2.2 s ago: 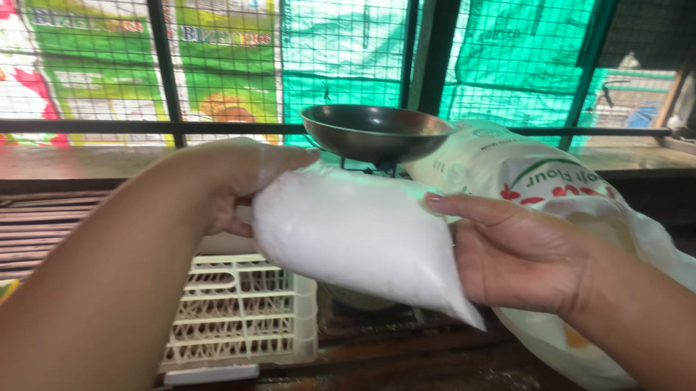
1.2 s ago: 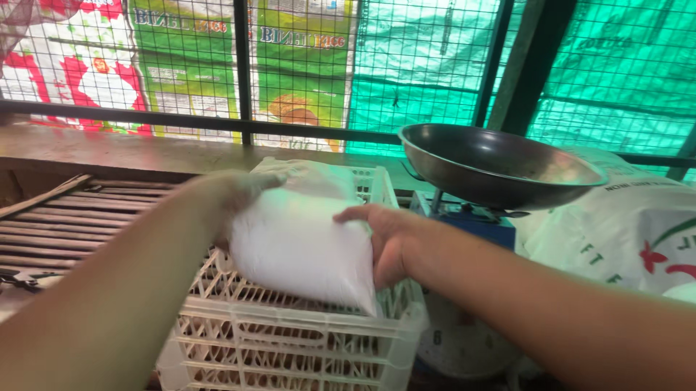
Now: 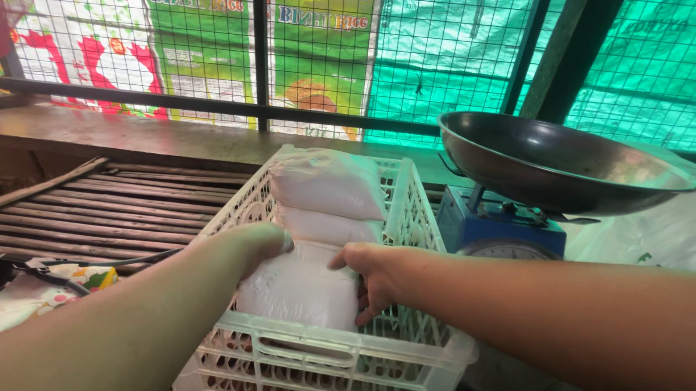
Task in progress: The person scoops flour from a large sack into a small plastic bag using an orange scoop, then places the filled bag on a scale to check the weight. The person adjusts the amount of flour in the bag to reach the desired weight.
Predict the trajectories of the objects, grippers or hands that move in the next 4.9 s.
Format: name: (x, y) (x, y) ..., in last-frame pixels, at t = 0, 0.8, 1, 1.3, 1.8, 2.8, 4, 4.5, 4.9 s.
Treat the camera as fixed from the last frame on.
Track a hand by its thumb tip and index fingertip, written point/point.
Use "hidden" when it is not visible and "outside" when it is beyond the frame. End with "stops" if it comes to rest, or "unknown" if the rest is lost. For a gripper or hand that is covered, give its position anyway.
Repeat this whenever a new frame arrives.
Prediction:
filled white flour bag: (301, 293) (309, 290) (306, 291) (313, 290) (311, 293) (317, 335) stops
left hand: (289, 248)/(288, 253) (300, 314)/(293, 282) (300, 324)/(291, 284) (299, 323)/(289, 277) (349, 258)/(334, 252) outside (514, 291)/(539, 274) (430, 337)/(446, 308) outside/(515, 328)
right hand: (330, 265)/(347, 280) (332, 345)/(317, 272) (332, 344)/(321, 267) (335, 335)/(328, 272) (560, 296)/(552, 287) outside outside outside outside

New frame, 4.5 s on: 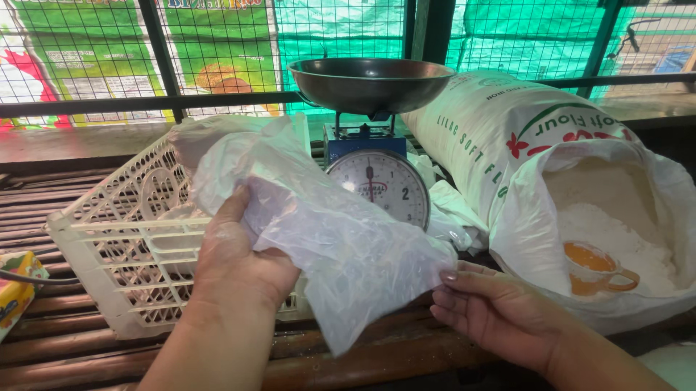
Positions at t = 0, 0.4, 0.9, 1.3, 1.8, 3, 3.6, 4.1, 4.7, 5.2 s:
thin translucent plastic bag: (332, 234) (375, 250) (348, 223) (346, 261) (343, 276) (342, 280) (344, 277) (338, 274) (340, 273) (343, 266)
left hand: (244, 187)/(267, 177) (308, 189)/(255, 145) (479, 293)/(453, 265) (447, 269)/(440, 261) (434, 258)/(420, 257) (421, 254)/(428, 263) (425, 260)/(429, 260) (429, 257)/(431, 261) (431, 258)/(428, 263) (436, 263)/(434, 268)
right hand: (454, 272)/(447, 269) (479, 252)/(477, 255) (492, 242)/(472, 250) (501, 239)/(473, 243) (459, 270)/(442, 260) (455, 274)/(441, 260) (461, 266)/(446, 255) (458, 258)/(451, 256) (454, 265)/(450, 262) (456, 264)/(449, 268)

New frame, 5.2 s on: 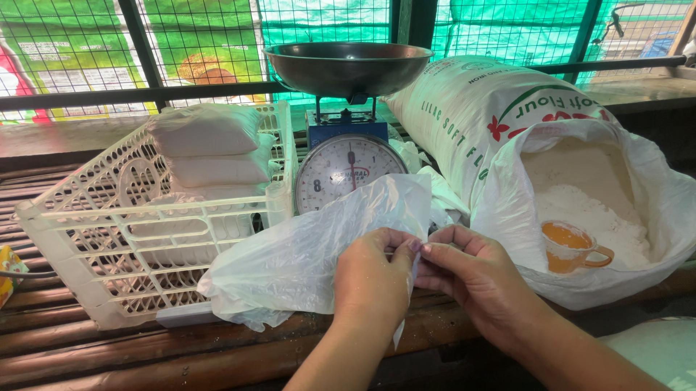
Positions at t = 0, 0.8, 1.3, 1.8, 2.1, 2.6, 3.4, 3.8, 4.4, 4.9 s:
thin translucent plastic bag: (321, 250) (320, 255) (342, 249) (396, 267) (401, 265) (394, 247) (400, 277) (413, 305) (411, 271) (409, 260)
left hand: (412, 244)/(411, 250) (411, 248)/(410, 251) (363, 238)/(381, 236) (395, 254)/(405, 266) (372, 239)/(392, 252) (347, 235)/(370, 243) (357, 233)/(369, 243) (405, 248)/(392, 250) (355, 282)/(351, 291) (334, 242)/(364, 252)
right hand: (432, 245)/(426, 249) (432, 246)/(428, 251) (445, 244)/(438, 244) (480, 233)/(471, 235) (462, 236)/(442, 233) (468, 230)/(456, 237) (408, 265)/(404, 220) (430, 250)/(427, 245) (471, 228)/(448, 226) (467, 229)/(445, 226)

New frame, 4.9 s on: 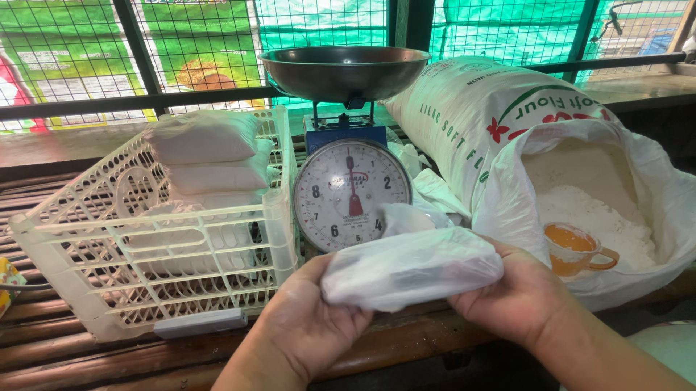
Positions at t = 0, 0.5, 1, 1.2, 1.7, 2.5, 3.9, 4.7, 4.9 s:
thin translucent plastic bag: (411, 267) (427, 296) (399, 266) (400, 259) (390, 275) (416, 287) (461, 254) (469, 254) (467, 255)
left hand: (335, 250)/(365, 259) (395, 291)/(410, 299) (336, 232)/(370, 240) (346, 229)/(379, 234) (382, 234)/(380, 233) (374, 279)/(390, 249) (446, 258)/(437, 232) (462, 255)/(439, 213) (461, 253)/(435, 213)
right hand: (469, 234)/(447, 232) (460, 242)/(431, 244) (477, 216)/(464, 216) (475, 185)/(462, 186) (424, 290)/(404, 244) (407, 278)/(399, 274) (592, 210)/(601, 211) (588, 258)/(596, 259) (574, 245)/(582, 254)

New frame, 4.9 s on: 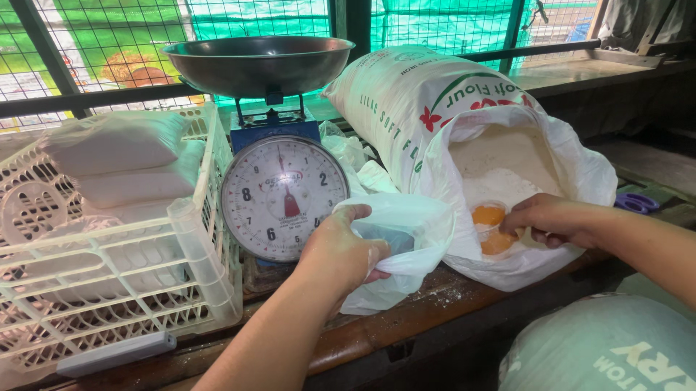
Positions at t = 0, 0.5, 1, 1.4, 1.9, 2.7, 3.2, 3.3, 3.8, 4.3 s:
thin translucent plastic bag: (398, 252) (395, 249) (396, 250) (393, 251) (394, 251) (397, 257) (401, 257) (402, 255) (391, 251) (377, 270)
orange scoop cup: (492, 227) (501, 188) (518, 178) (518, 175) (489, 180) (473, 218) (486, 206) (488, 202) (485, 147) (386, 247)
left hand: (391, 251)/(367, 209) (390, 244)/(364, 211) (387, 245)/(364, 217) (385, 238)/(359, 218) (389, 241)/(366, 225) (386, 248)/(363, 226) (392, 263)/(365, 228) (393, 261)/(367, 225) (387, 252)/(360, 219) (377, 270)/(350, 231)
right hand: (506, 228)/(514, 236) (518, 195)/(522, 199) (514, 197)/(524, 192) (518, 192)/(524, 186) (494, 198)/(500, 191) (481, 219)/(468, 223) (516, 202)/(504, 207) (525, 196)/(513, 201) (549, 133)/(528, 141) (413, 262)/(412, 259)

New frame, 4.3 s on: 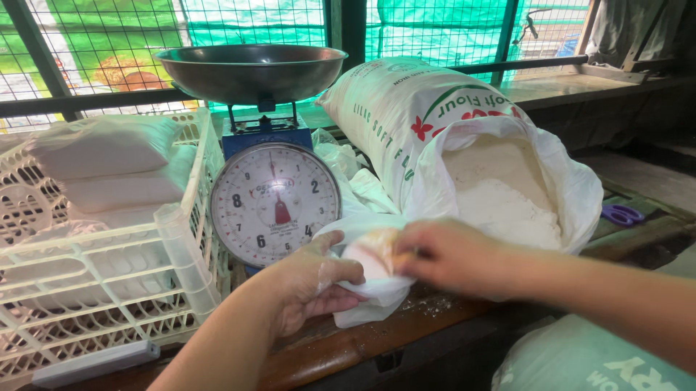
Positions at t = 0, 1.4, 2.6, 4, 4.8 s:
orange scoop cup: (375, 253) (513, 164) (523, 224) (469, 249) (467, 181)
left hand: (367, 276)/(341, 238) (365, 269)/(338, 241) (365, 273)/(341, 247) (369, 277)/(357, 247) (370, 270)/(341, 238)
right hand: (402, 268)/(402, 266) (548, 163)/(542, 174) (536, 234)/(539, 230) (490, 239)/(490, 245) (528, 164)/(515, 172)

